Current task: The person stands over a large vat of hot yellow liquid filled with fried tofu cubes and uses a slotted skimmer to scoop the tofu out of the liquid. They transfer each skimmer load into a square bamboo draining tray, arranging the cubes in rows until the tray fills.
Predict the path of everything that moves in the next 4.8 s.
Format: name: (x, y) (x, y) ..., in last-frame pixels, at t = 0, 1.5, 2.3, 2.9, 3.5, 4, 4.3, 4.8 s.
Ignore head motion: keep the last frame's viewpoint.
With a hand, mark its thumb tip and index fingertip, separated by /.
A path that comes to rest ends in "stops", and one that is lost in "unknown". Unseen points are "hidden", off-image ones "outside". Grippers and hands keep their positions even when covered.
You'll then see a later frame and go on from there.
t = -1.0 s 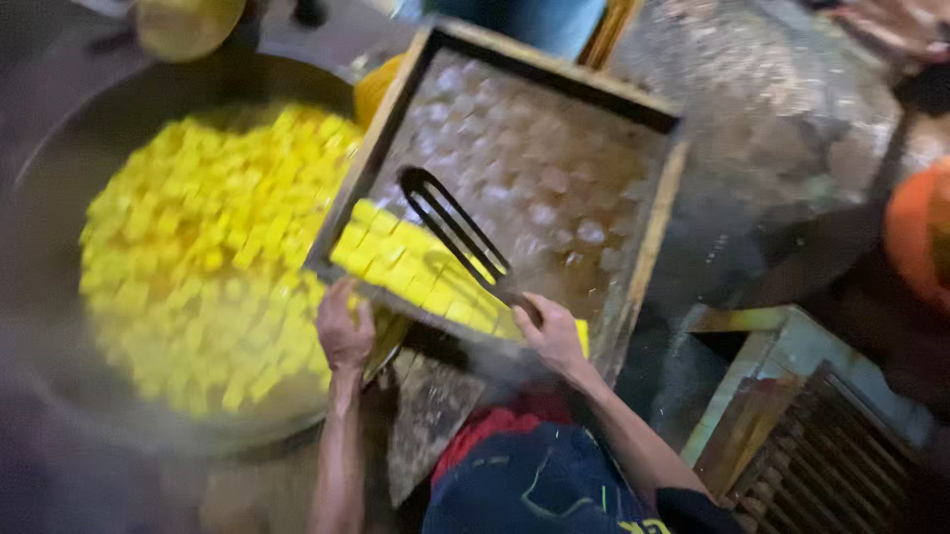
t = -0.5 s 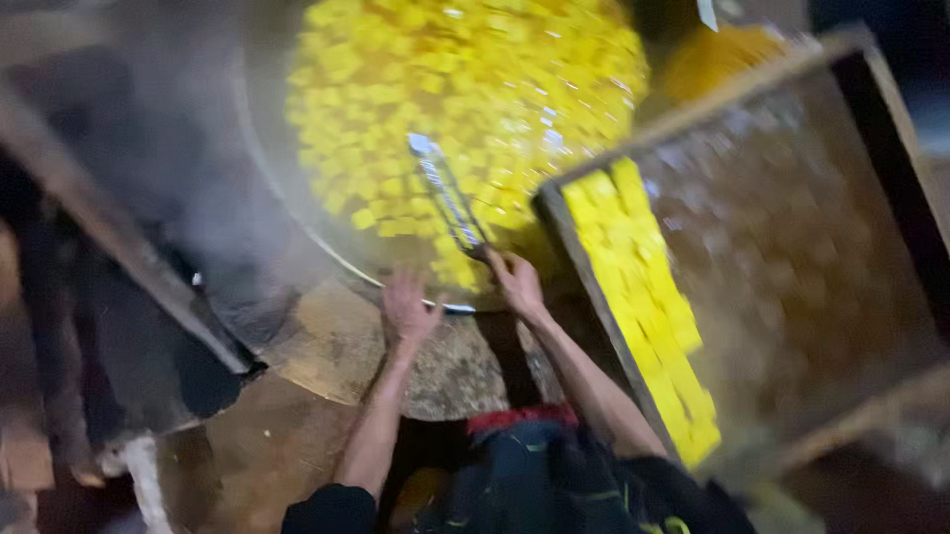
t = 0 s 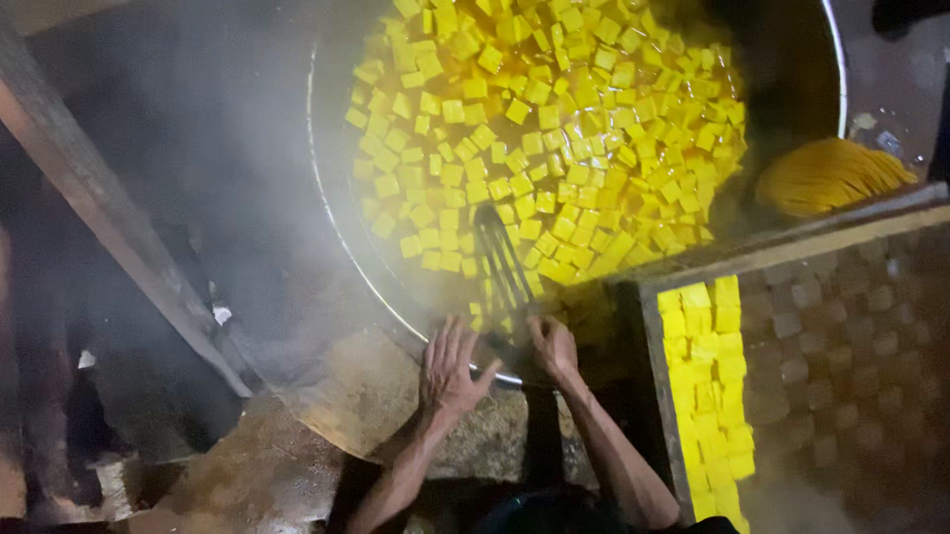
black slotted skimmer: (505, 274) (521, 138) (733, 527) outside outside outside outside (567, 281)
first scoop of yellow tofu cubes: hidden (506, 88) (739, 503) (709, 493) (709, 493) (694, 495) (748, 482) (748, 482)
left hand: (497, 362)/(472, 325) (468, 358)/(450, 332) (592, 368)/(596, 359) (679, 356)/(714, 347) (653, 348)/(700, 357) outside outside (485, 329)/(474, 302)
right hand: (525, 309)/(533, 319) (550, 247)/(537, 243) outside outside outside outside outside (596, 383)/(590, 375)

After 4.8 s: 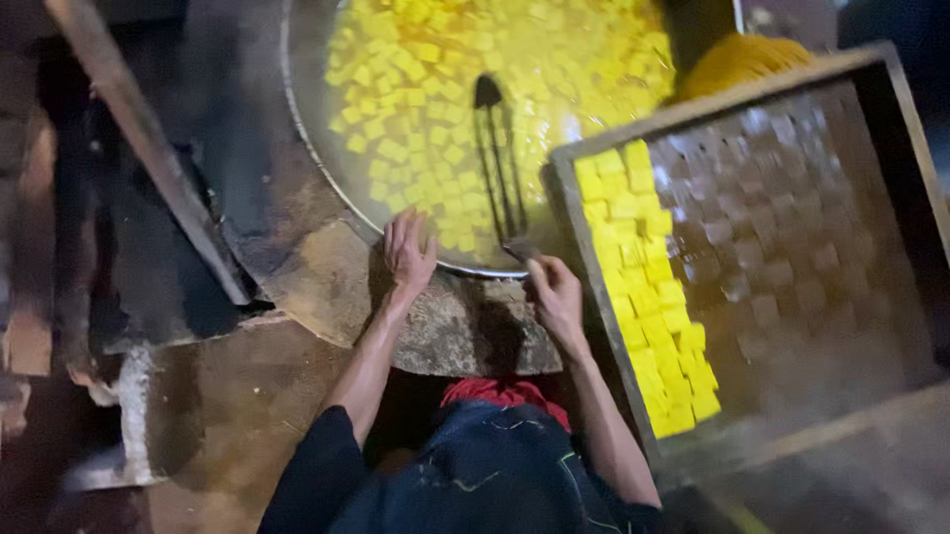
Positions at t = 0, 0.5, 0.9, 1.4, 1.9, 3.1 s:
black slotted skimmer: (500, 175) (464, 204) (460, 142) (410, 92) (582, 121) (683, 285)
second scoop of yellow tofu cubes: hidden hidden hidden (395, 57) (578, 88) (641, 298)
left hand: (437, 234)/(426, 207) (449, 264)/(425, 234) (451, 275)/(431, 251) (445, 272)/(427, 251) (421, 266)/(409, 251) (644, 218)/(650, 214)
right hand: (534, 269)/(532, 268) (474, 228)/(486, 242) (457, 155)/(474, 149) (427, 119)/(436, 137) (617, 230)/(616, 228) (665, 362)/(684, 364)

